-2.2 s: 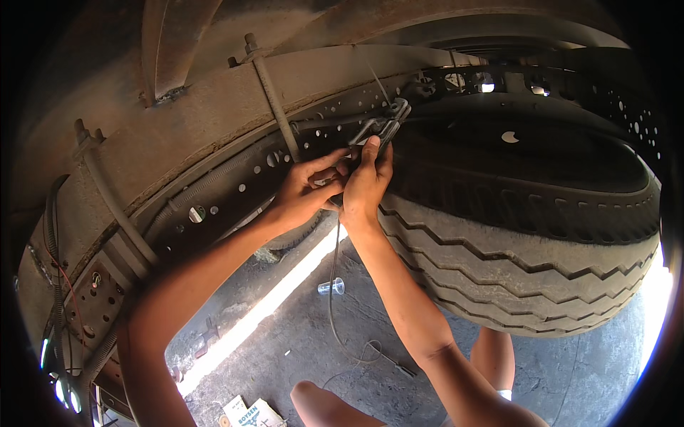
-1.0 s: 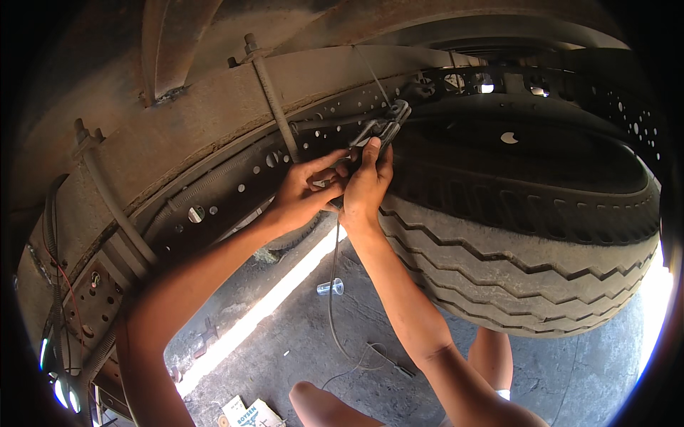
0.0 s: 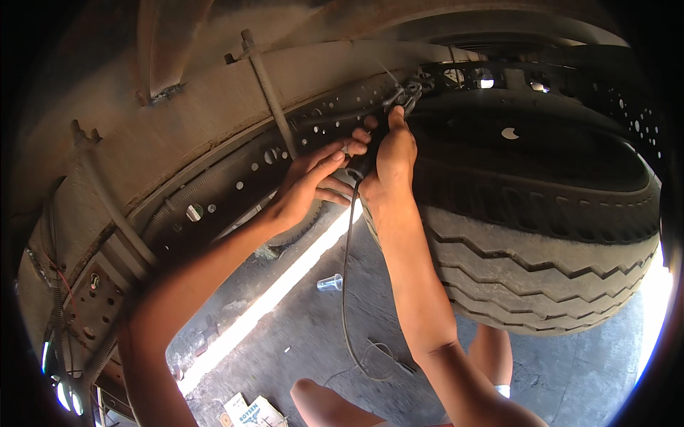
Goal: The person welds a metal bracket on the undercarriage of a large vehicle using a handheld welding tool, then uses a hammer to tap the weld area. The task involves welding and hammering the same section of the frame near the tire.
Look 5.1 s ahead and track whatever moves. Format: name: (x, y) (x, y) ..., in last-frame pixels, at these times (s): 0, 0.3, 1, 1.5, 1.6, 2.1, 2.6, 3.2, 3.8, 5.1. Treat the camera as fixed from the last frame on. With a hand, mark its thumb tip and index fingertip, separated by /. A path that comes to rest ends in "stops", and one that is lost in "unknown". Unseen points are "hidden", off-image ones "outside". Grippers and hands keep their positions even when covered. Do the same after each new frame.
black welding electrode holder with rod and cable: (385, 120) (396, 119) (396, 116) (396, 120) (396, 119) (397, 116) (394, 116) (396, 117) (403, 125) (392, 116)
left hand: (339, 151)/(354, 146) (359, 176)/(358, 144) (361, 189)/(355, 146) (359, 186)/(356, 143) (361, 186)/(355, 143) (360, 189)/(357, 146) (361, 195)/(356, 150) (363, 192)/(357, 147) (358, 171)/(362, 153) (355, 185)/(353, 150)
right hand: (400, 109)/(381, 114) (402, 117)/(388, 117) (401, 117)/(387, 117) (405, 119)/(389, 120) (404, 119)/(388, 121) (396, 119)/(385, 118) (390, 121)/(380, 123) (396, 121)/(383, 119) (409, 127)/(397, 122) (391, 118)/(380, 122)

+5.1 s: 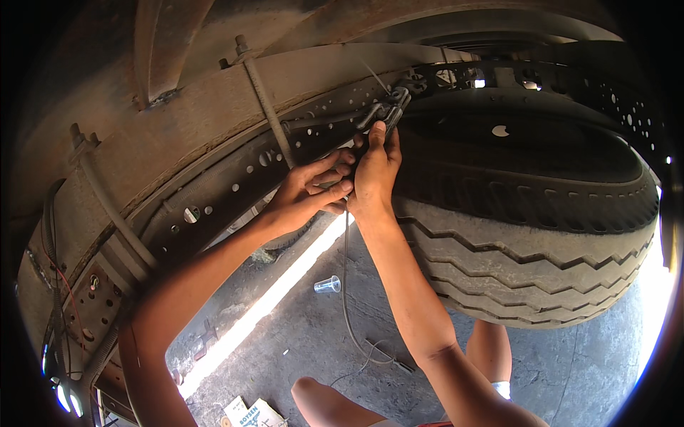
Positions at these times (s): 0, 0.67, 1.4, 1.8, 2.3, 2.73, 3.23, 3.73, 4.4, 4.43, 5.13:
black welding electrode holder with rod and cable: (383, 117) (383, 118) (384, 119) (387, 135) (382, 122) (371, 120) stops
left hand: (347, 184)/(345, 152) (352, 189)/(350, 155) (346, 178)/(351, 154) (348, 175)/(355, 158) (346, 169)/(350, 147) (341, 180)/(345, 146) (339, 184)/(345, 149) (344, 181)/(348, 151) (338, 187)/(340, 152) stops
right hand: (381, 119)/(371, 123) (381, 122)/(370, 119) (384, 124)/(370, 127) (392, 128)/(374, 129) (374, 124)/(379, 113) (362, 124)/(372, 120) (358, 127)/(370, 117) (367, 126)/(368, 120) (362, 129)/(373, 122) stops

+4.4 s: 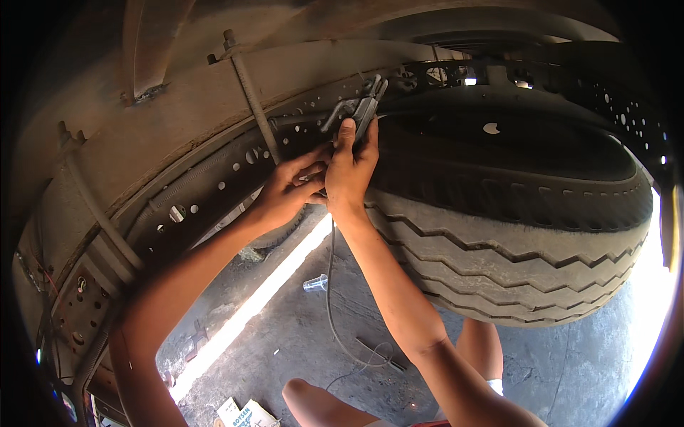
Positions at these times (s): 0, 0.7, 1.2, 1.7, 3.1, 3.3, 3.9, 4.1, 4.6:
black welding electrode holder with rod and cable: (360, 114) (359, 113) (366, 114) (377, 119) (363, 112) (363, 112) (363, 112) (363, 112) (369, 120)
right hand: (349, 121)/(361, 114) (349, 119)/(359, 111) (362, 117)/(362, 109) (375, 120)/(368, 113) (355, 116)/(362, 110) (355, 117)/(363, 111) (357, 118)/(361, 110) (355, 119)/(359, 112) (371, 121)/(358, 119)

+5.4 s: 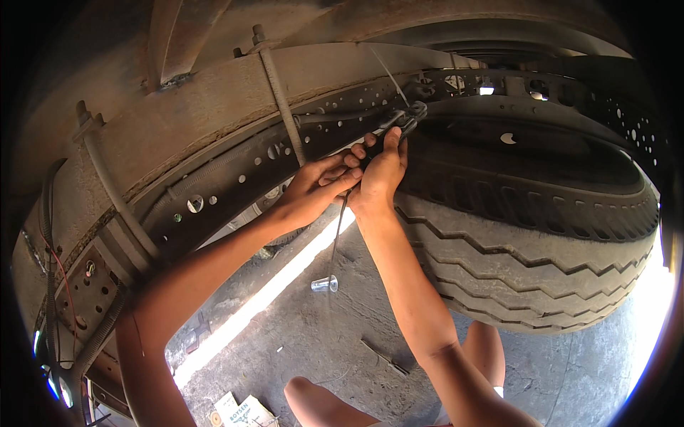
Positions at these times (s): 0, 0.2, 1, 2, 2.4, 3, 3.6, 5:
black welding electrode holder with rod and cable: (392, 127) (392, 126) (392, 124) (392, 125) (393, 126) (393, 135) (395, 103) (422, 118)
left hand: (358, 174)/(360, 168) (357, 174)/(359, 167) (354, 174)/(357, 167) (354, 180)/(356, 175) (356, 179)/(355, 174) (351, 155)/(357, 154) (325, 136)/(343, 154) (397, 107)/(395, 135)
right hand: (400, 129)/(388, 128) (397, 127)/(385, 126) (395, 125)/(386, 127) (395, 127)/(383, 127) (395, 128)/(382, 129) (398, 133)/(375, 137) (391, 111)/(387, 107) (407, 105)/(413, 113)

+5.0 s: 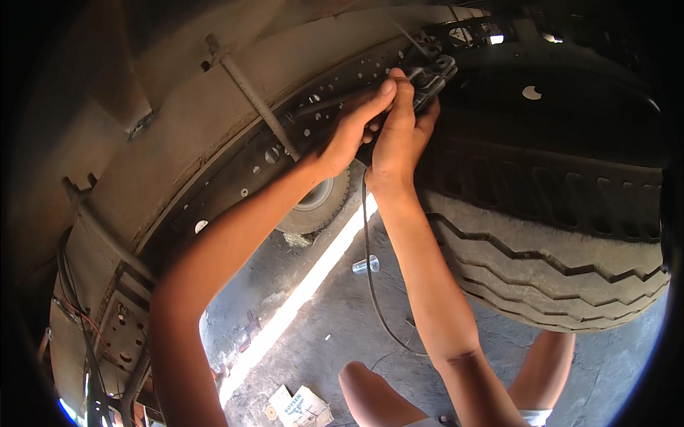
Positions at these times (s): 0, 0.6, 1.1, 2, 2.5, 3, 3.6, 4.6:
black welding electrode holder with rod and cable: (423, 86) (416, 87) (416, 87) (413, 85) stops
left hand: (387, 80)/(397, 111) (387, 91)/(391, 111) (389, 100)/(386, 117) (384, 99)/(384, 120) (379, 100)/(387, 119) (389, 97)/(389, 114) stops
right hand: (399, 76)/(413, 81) (397, 78)/(406, 76) (399, 80)/(397, 77) (394, 83)/(400, 79) (387, 87)/(395, 80) (400, 79)/(404, 78) (395, 81)/(392, 77) (394, 80)/(391, 77)

